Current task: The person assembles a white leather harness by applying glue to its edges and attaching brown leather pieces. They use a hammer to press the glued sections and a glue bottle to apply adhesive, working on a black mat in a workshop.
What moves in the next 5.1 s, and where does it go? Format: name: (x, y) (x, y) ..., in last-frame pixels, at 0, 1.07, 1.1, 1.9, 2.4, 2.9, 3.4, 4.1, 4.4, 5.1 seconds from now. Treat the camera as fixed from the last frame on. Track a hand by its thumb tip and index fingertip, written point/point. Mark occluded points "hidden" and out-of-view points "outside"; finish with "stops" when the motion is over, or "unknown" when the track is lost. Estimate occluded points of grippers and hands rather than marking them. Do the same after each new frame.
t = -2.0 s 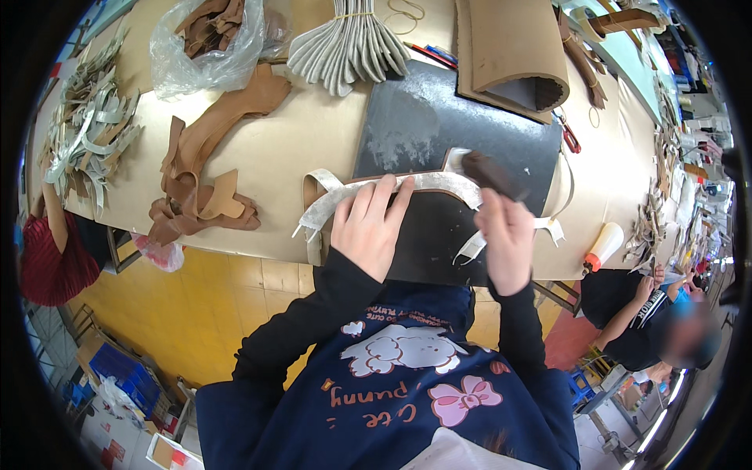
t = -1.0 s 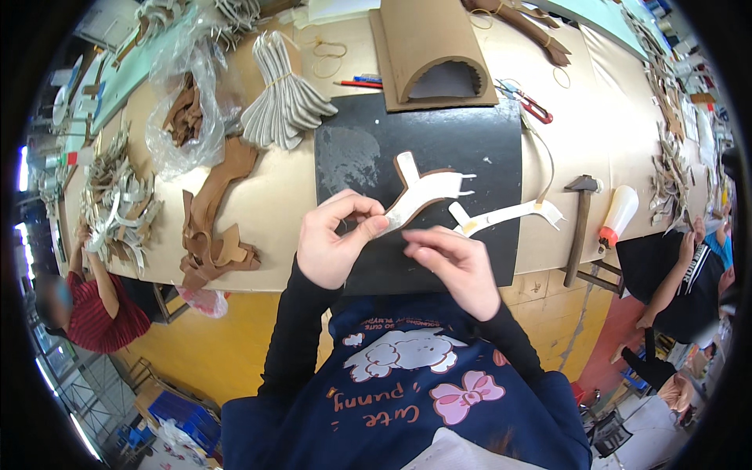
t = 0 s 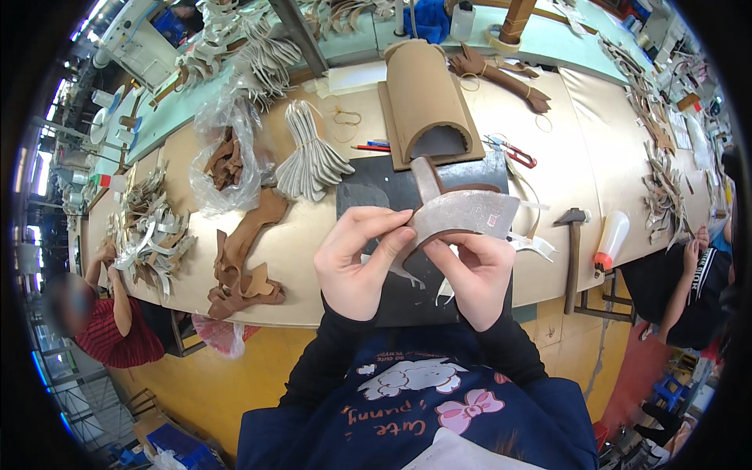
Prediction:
brown leather strap with white lining: (423, 226) (401, 237) (400, 238) (399, 226) (395, 229) (392, 232) (392, 231) (398, 241) (300, 234) (404, 229)
hammer with wooden handle: (573, 256) (573, 256) (573, 256) (573, 256) (573, 256) (573, 256) (573, 256) (573, 256) (573, 256) (590, 246)
left hand: (403, 230)/(398, 208) (372, 248)/(391, 236) (373, 250)/(392, 239) (378, 247)/(391, 234) (373, 240)/(391, 229) (372, 241)/(390, 226) (368, 239)/(388, 225) (366, 247)/(391, 229) (242, 226)/(240, 210) (394, 257)/(400, 238)
right hand: (422, 248)/(424, 234) (419, 241)/(412, 243) (418, 242)/(411, 245) (415, 226)/(407, 231) (411, 226)/(400, 229) (412, 230)/(401, 235) (409, 234)/(397, 240) (411, 230)/(395, 237) (441, 223)/(431, 214) (576, 272)/(577, 255)

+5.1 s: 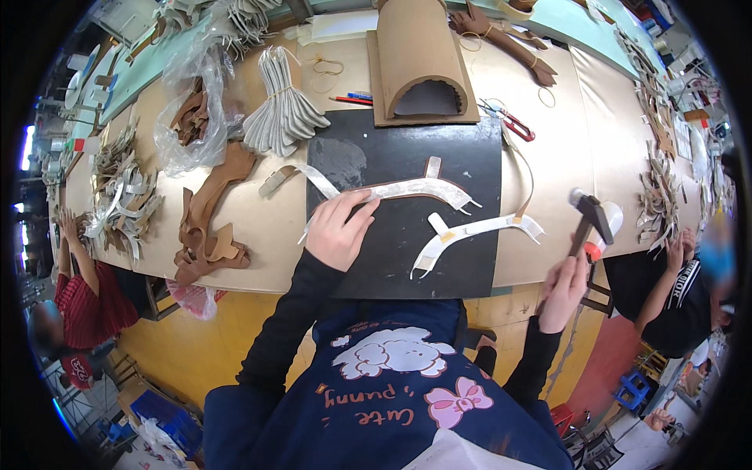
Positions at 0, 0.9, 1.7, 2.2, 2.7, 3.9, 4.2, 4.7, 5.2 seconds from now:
brown leather strap with white lining: (382, 192) (380, 192) (394, 192) (417, 235) (437, 256) (421, 260) (421, 256) (421, 254) (422, 246)
hammer with wooden handle: (582, 235) (432, 204) (553, 205) (561, 235) stops
left hand: (368, 222)/(376, 202) (392, 222)/(393, 191) (394, 202)/(386, 181) (418, 247)/(417, 227) (425, 266)/(426, 253) (404, 270)/(404, 264) (402, 262)/(401, 256) (405, 263)/(404, 252) (407, 257)/(405, 246)
right hand: (563, 259)/(566, 241) (448, 233)/(447, 195) (550, 221)/(562, 202) (438, 253)/(431, 240) (434, 266)/(435, 254) (415, 270)/(412, 260) (415, 266)/(413, 254) (416, 259)/(415, 247) (419, 246)/(416, 238)

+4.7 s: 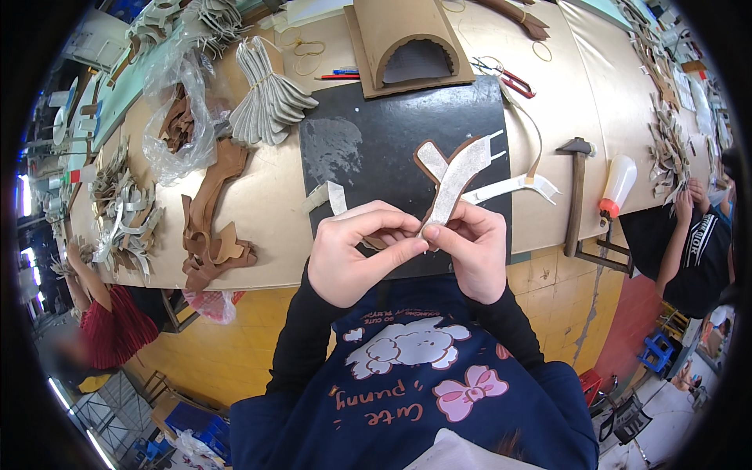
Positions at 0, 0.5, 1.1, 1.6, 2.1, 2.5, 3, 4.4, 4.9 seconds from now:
brown leather strap with white lining: (430, 226) (431, 217) (433, 219) (436, 218) (431, 216) (430, 216) (428, 217) (451, 222) (444, 218)
left hand: (414, 238)/(413, 226) (416, 231)/(412, 220) (423, 233)/(419, 217) (425, 230)/(422, 217) (419, 227)/(417, 211) (417, 227)/(415, 215) (410, 228)/(408, 220) (433, 228)/(432, 217) (437, 230)/(431, 212)
right hand: (426, 232)/(423, 219) (428, 217)/(424, 210) (440, 215)/(430, 206) (443, 221)/(434, 211) (436, 225)/(427, 209) (428, 227)/(421, 210) (425, 226)/(421, 212) (445, 225)/(443, 212) (451, 219)/(443, 202)

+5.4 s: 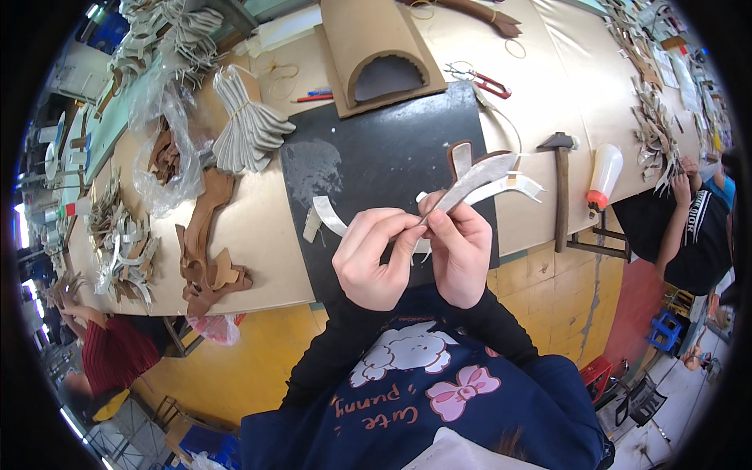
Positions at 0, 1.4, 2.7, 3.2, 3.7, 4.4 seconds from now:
brown leather strap with white lining: (428, 215) (320, 205) (348, 193) (370, 186) (379, 200) (486, 178)
hammer with wooden handle: (562, 188) (565, 170) (385, 188) (443, 159) (548, 154) (604, 149)
left hand: (419, 229)/(412, 217) (311, 208)/(311, 202) (365, 211)/(365, 194) (373, 201)/(361, 185) (381, 206)/(377, 194) (462, 187)/(461, 162)
right hand: (434, 214)/(425, 204) (557, 154)/(577, 138) (394, 188)/(370, 158) (438, 167)/(425, 140) (513, 156)/(521, 130) (519, 183)/(527, 168)

